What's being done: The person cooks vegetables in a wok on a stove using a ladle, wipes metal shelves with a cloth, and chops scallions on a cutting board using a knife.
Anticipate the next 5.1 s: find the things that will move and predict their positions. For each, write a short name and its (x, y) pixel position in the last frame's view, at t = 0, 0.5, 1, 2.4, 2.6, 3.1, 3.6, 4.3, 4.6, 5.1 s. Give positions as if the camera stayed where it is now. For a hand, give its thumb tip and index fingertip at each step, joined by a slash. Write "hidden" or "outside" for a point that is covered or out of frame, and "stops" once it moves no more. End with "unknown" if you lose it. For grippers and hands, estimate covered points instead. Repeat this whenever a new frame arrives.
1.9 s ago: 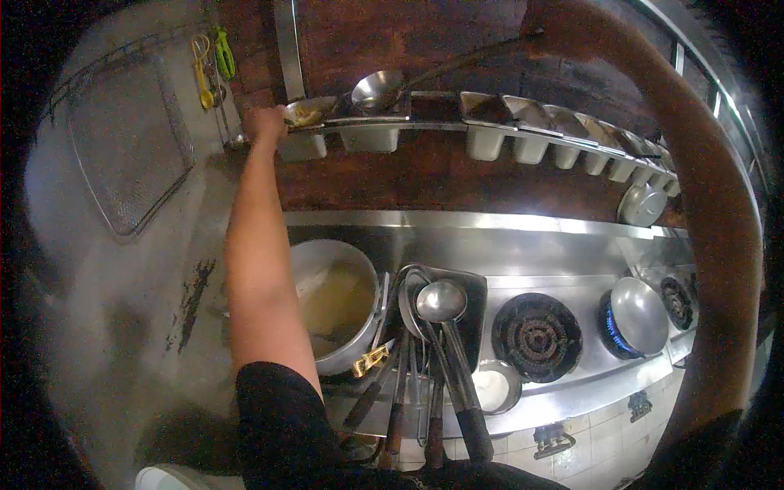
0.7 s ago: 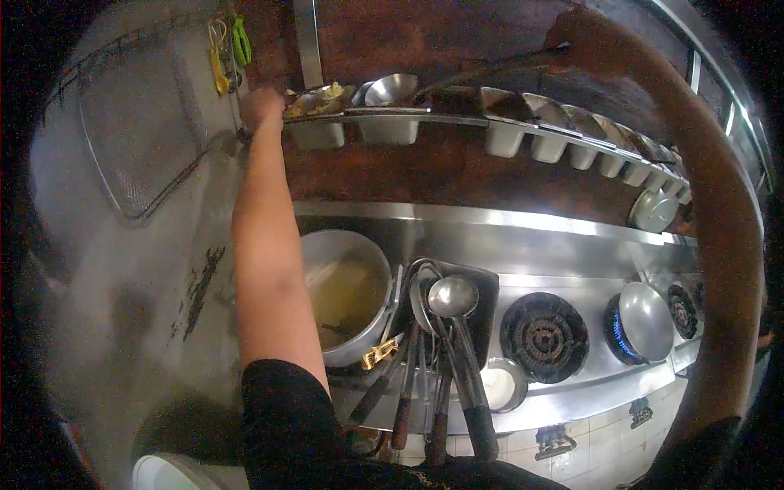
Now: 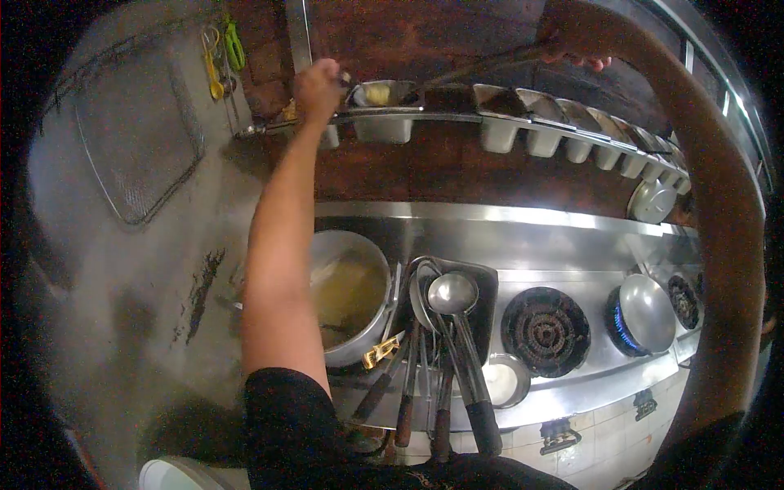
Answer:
long-handled steel ladle: (459, 72) (466, 71) hidden hidden hidden (687, 358) (691, 360) (695, 351) stops
small metal spoon: (347, 83) (326, 66) hidden hidden hidden hidden hidden hidden hidden hidden
lump of yellow paste: (377, 93) hidden hidden hidden hidden (676, 327) (680, 329) (675, 336) stops
left hand: (334, 68)/(335, 65) (319, 57)/(318, 57) (268, 100)/(262, 108) unknown
right hand: (556, 52)/(556, 48) (568, 58)/(568, 53) (573, 84)/(573, 79) unknown

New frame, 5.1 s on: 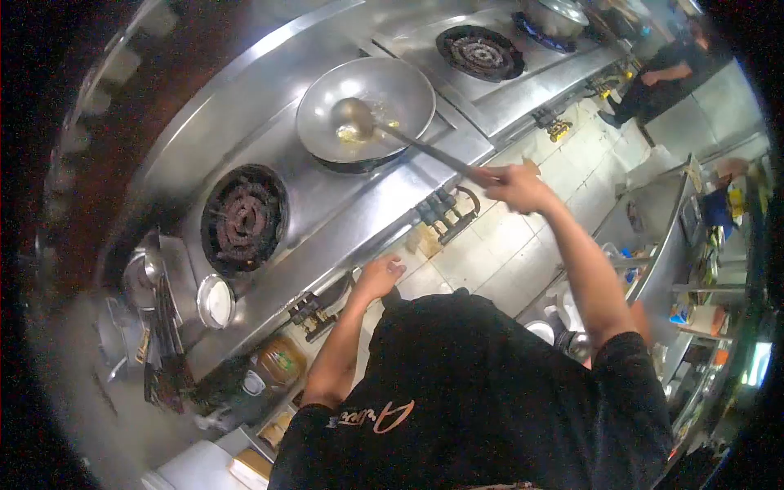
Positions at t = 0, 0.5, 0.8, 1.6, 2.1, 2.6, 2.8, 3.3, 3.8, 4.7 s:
long-handled steel ladle: (414, 143) (418, 137) (431, 139) (455, 179) hidden hidden hidden hidden hidden hidden
plastic bag of greens: hidden hidden hidden (652, 386) (656, 373) (665, 351) (668, 328) (668, 328) (668, 328) hidden
crumpled whitish plastic bag: hidden hidden hidden (656, 359) (656, 359) (656, 359) (657, 353) (663, 328) stops
empty rectangular steel tray: hidden hidden hidden (690, 220) (690, 220) (690, 220) (690, 220) (690, 220) (690, 220) (681, 198)
left hand: (401, 271)/(395, 264) (395, 279)/(387, 274) (393, 280)/(389, 278) (510, 296)/(509, 286) (554, 280)/(552, 271) (546, 219)/(541, 214) (546, 194)/(540, 190) (582, 206)/(576, 204) (572, 177)/(566, 177) (679, 181)/(675, 181)
right hand: (485, 191)/(475, 171) (495, 188)/(486, 167) (503, 186)/(492, 168) (586, 310)/(585, 304) (649, 385)/(653, 393) (668, 355)/(671, 367) (660, 357)/(666, 371) (682, 290)/(684, 292) (682, 198)/(681, 198) (700, 175)/(702, 173)

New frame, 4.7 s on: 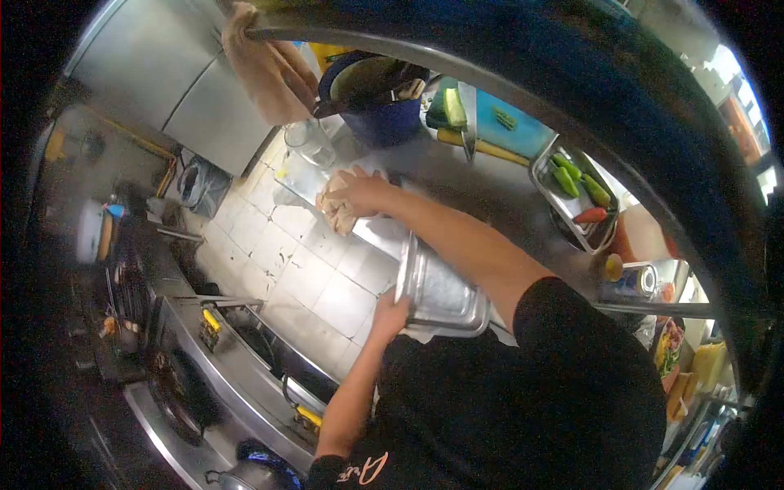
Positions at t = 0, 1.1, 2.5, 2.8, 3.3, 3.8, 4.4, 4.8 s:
empty rectangular steel tray: (442, 288) (335, 258) (360, 242) (438, 229) (448, 222) stops
small beige wiping cloth: (342, 202) (486, 216) (365, 182) stops
large tan cloth: hidden hidden (763, 239) (763, 239) (763, 239) (763, 239) (746, 216) (749, 192)
left hand: (408, 298)/(405, 295) (307, 253)/(313, 254) (310, 224)/(318, 224) (388, 231)/(390, 223) (434, 224)/(453, 208) (593, 151)/(594, 66) (716, 158)/(724, 143) (749, 148)/(741, 129)
right hand: (351, 212)/(335, 194) (467, 218)/(466, 204) (380, 342)/(397, 333) (421, 405)/(436, 399) (498, 374)/(506, 368) (548, 365)/(549, 363) (545, 381)/(544, 376) (503, 395)/(503, 396)

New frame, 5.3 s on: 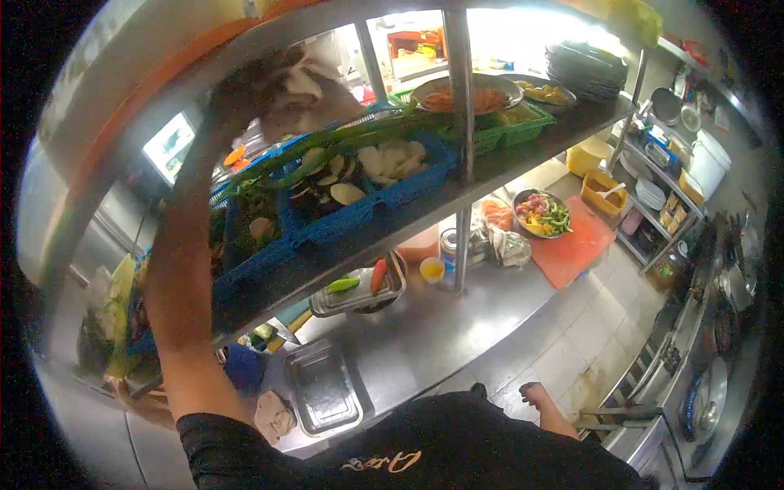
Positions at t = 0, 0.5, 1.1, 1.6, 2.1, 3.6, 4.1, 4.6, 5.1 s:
long-handled steel ladle: hidden hidden hidden hidden (728, 339) (730, 370) (732, 354) (740, 364) (735, 395)
round steel bowl: (541, 213) (541, 213) (541, 213) (541, 213) (541, 213) (553, 212) (549, 209) (651, 249) (720, 353)
chopped mixed vegetables: (543, 214) (543, 214) (543, 214) (543, 214) (543, 214) (550, 213) (545, 210) (651, 249) (723, 353)
bunch of scallions: (337, 140) (365, 127) (359, 98) (461, 172) (535, 242) (570, 253) stops
steel plate of shredded carrot: (467, 96) (467, 96) (471, 94) (550, 93) hidden hidden hidden hidden hidden
left hand: (272, 105)/(271, 82) (381, 133)/(361, 91) (343, 97)/(337, 85) (280, 174)/(272, 144) (555, 247)/(542, 231) (544, 243)/(538, 242) (536, 230)/(533, 229) (639, 250)/(640, 250) (720, 339)/(720, 337)
right hand: (520, 392)/(520, 392) (560, 286)/(560, 286) (515, 107)/(505, 97) (590, 119)/(582, 107) (608, 219)/(602, 214) (686, 415)/(680, 420) (696, 401)/(690, 405) (696, 414)/(690, 420) (681, 433)/(678, 437)

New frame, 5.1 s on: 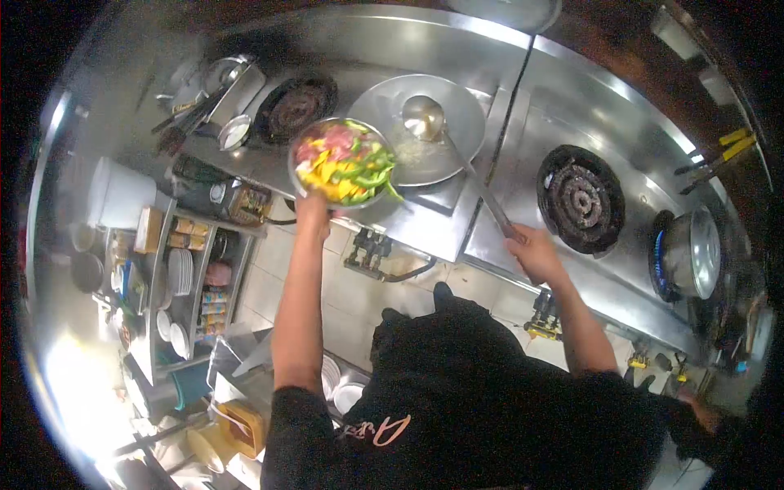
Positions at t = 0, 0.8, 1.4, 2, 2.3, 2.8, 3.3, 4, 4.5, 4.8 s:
long-handled steel ladle: (466, 165) (502, 134) (485, 168) (418, 221) (444, 349) (464, 232) (433, 217) (451, 264) (467, 174) (399, 195)
round steel bowl: (341, 163) (374, 103) (318, 176) (268, 369) (275, 426) (287, 466) (288, 465) (281, 475) stops
chopped mixed vegetables: (343, 163) (422, 134) (415, 148) (403, 163) (375, 242) (401, 156) (399, 156) (395, 182) (405, 156) (394, 160)
left hand: (323, 188)/(315, 177) (361, 130)/(346, 108) (310, 208)/(311, 201) (270, 408)/(270, 401) (282, 458)/(276, 447) (305, 485)/(303, 476) (306, 479)/(311, 475) (291, 433)/(272, 437) (328, 312)/(317, 305) (338, 230)/(326, 219)
right hand: (507, 241)/(509, 236) (516, 226)/(520, 203) (564, 251)/(559, 221) (491, 214)/(488, 198) (567, 322)/(570, 277) (501, 221)/(507, 212) (481, 204)/(484, 197) (516, 246)/(520, 230) (502, 200)/(504, 190) (499, 208)/(489, 183)

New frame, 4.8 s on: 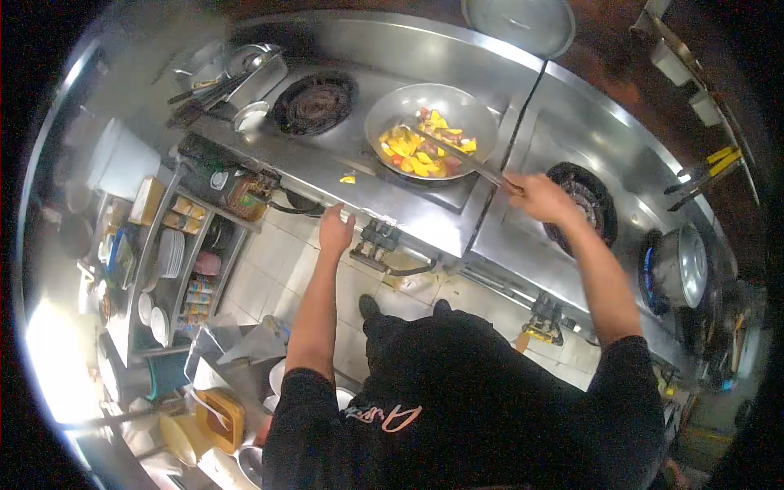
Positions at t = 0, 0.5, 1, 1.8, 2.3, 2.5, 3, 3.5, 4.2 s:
long-handled steel ladle: (456, 152) (449, 191) (453, 171) (468, 196) (454, 156) (446, 156) (447, 148) (473, 166) (445, 161)
chopped mixed vegetables: (424, 147) (380, 120) (388, 123) (358, 126) (394, 131) (378, 132) (361, 131) (371, 124) (385, 130)
single yellow vegetable piece: (348, 179) (349, 165) hidden hidden (238, 268) (190, 321) hidden hidden hidden
left hand: (352, 216)/(340, 205) (354, 179)/(357, 169) (345, 187)/(345, 176) (340, 198)/(335, 192) (241, 264)/(239, 262) (186, 315)/(182, 317) (219, 315)/(216, 315) (274, 276)/(272, 274) (299, 303)/(298, 301)
right hand: (515, 198)/(507, 177) (502, 282)/(509, 253) (465, 249)/(477, 233) (516, 293)/(530, 264) (473, 214)/(483, 194) (475, 217)/(484, 196) (507, 223)/(508, 190) (519, 256)/(528, 220) (473, 232)/(479, 216)

